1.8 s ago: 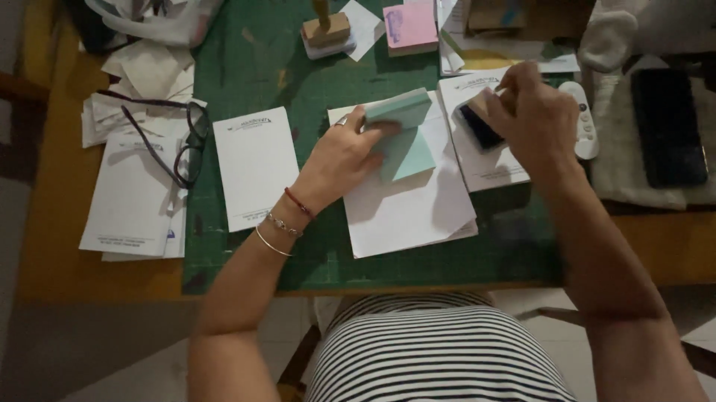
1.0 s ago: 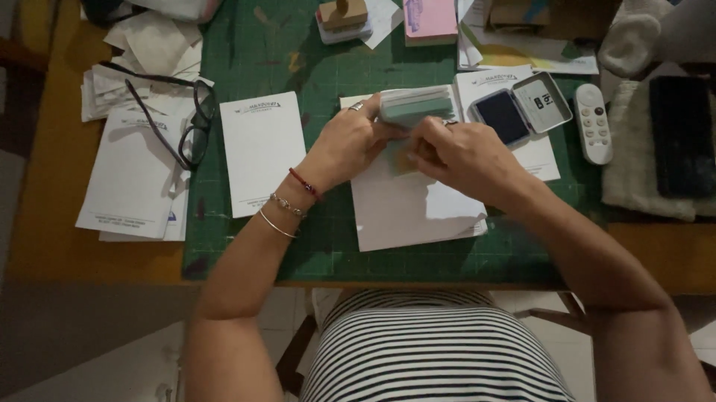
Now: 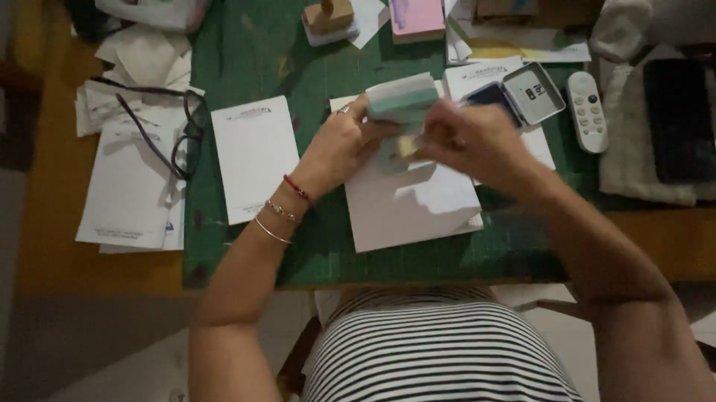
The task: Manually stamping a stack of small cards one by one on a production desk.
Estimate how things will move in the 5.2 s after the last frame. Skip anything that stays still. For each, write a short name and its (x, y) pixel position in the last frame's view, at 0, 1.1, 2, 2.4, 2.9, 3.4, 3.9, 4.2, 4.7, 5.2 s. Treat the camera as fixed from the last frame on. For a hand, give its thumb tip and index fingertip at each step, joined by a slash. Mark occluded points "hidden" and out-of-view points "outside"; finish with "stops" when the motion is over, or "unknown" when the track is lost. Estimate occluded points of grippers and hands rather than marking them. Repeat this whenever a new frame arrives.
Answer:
wooden rubber stamp: (414, 146) (491, 108) (493, 108) (491, 108) (491, 108) (493, 108) (492, 104) (494, 107) (435, 151) (402, 156)
left hand: (381, 138)/(401, 129) (402, 165)/(399, 124) (393, 135)/(397, 129) (382, 120)/(393, 114) (381, 123)/(391, 113) (384, 138)/(394, 115) (380, 145)/(397, 114) (379, 144)/(397, 116) (384, 143)/(400, 132) (384, 145)/(401, 130)
right hand: (423, 144)/(428, 129) (489, 88)/(510, 89) (493, 90)/(510, 84) (493, 90)/(509, 87) (493, 90)/(509, 88) (494, 90)/(510, 87) (495, 85)/(513, 86) (495, 85)/(515, 86) (449, 154)/(446, 137) (412, 160)/(405, 137)

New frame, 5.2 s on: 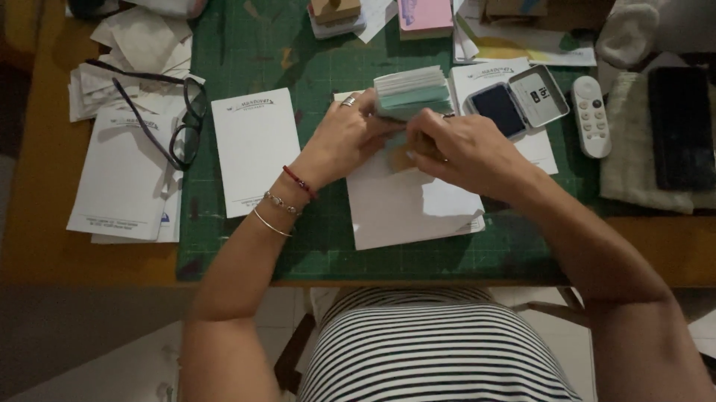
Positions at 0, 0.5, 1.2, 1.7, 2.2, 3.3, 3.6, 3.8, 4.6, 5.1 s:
wooden rubber stamp: (407, 155) (405, 155) (413, 153) (510, 97) (495, 109) (496, 107) (495, 107) (499, 105) (490, 114) (418, 156)
left hand: (388, 143)/(405, 129) (390, 138)/(403, 130) (392, 139)/(400, 131) (393, 141)/(410, 125) (405, 161)/(406, 123) (383, 117)/(378, 102) (378, 121)/(396, 118) (389, 132)/(406, 115) (390, 140)/(406, 122) (393, 139)/(406, 132)
right hand: (417, 159)/(410, 135) (413, 160)/(413, 143) (410, 157)/(412, 140) (524, 80)/(539, 73) (495, 90)/(520, 85) (495, 91)/(517, 86) (493, 93)/(516, 85) (504, 84)/(521, 83) (496, 109)/(519, 88) (424, 158)/(426, 136)

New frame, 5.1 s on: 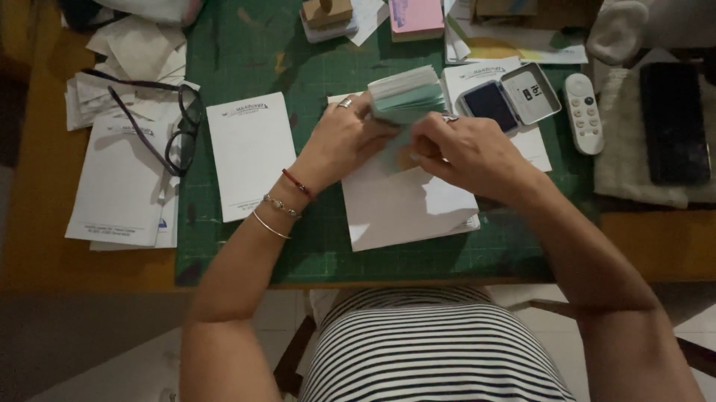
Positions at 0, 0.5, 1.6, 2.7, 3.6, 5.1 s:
wooden rubber stamp: (412, 156) (408, 155) (508, 91) (488, 106) (492, 104) (412, 154)
mint green note pad: (404, 115) (405, 112) (413, 125) (413, 130) (411, 126) (406, 115)
left hand: (388, 141)/(400, 132) (389, 139)/(400, 131) (399, 152)/(410, 122) (394, 145)/(403, 124) (387, 138)/(404, 122) (383, 145)/(403, 121)
right hand: (419, 158)/(419, 136) (409, 156)/(413, 136) (511, 71)/(539, 65) (491, 83)/(512, 83) (494, 80)/(517, 79) (423, 159)/(422, 128)

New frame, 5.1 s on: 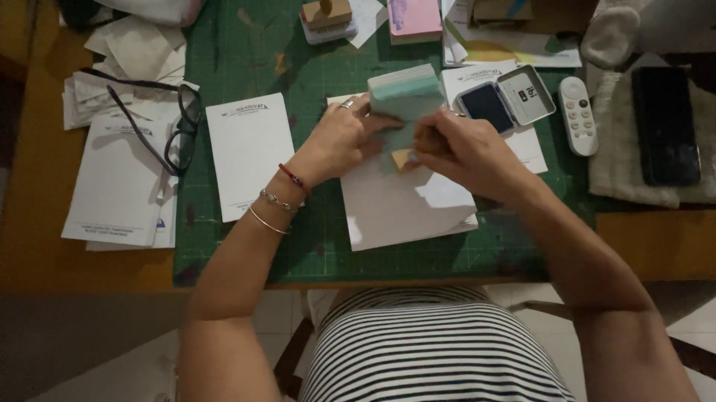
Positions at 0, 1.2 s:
right hand: (421, 161)/(420, 130) (405, 157)/(414, 136)

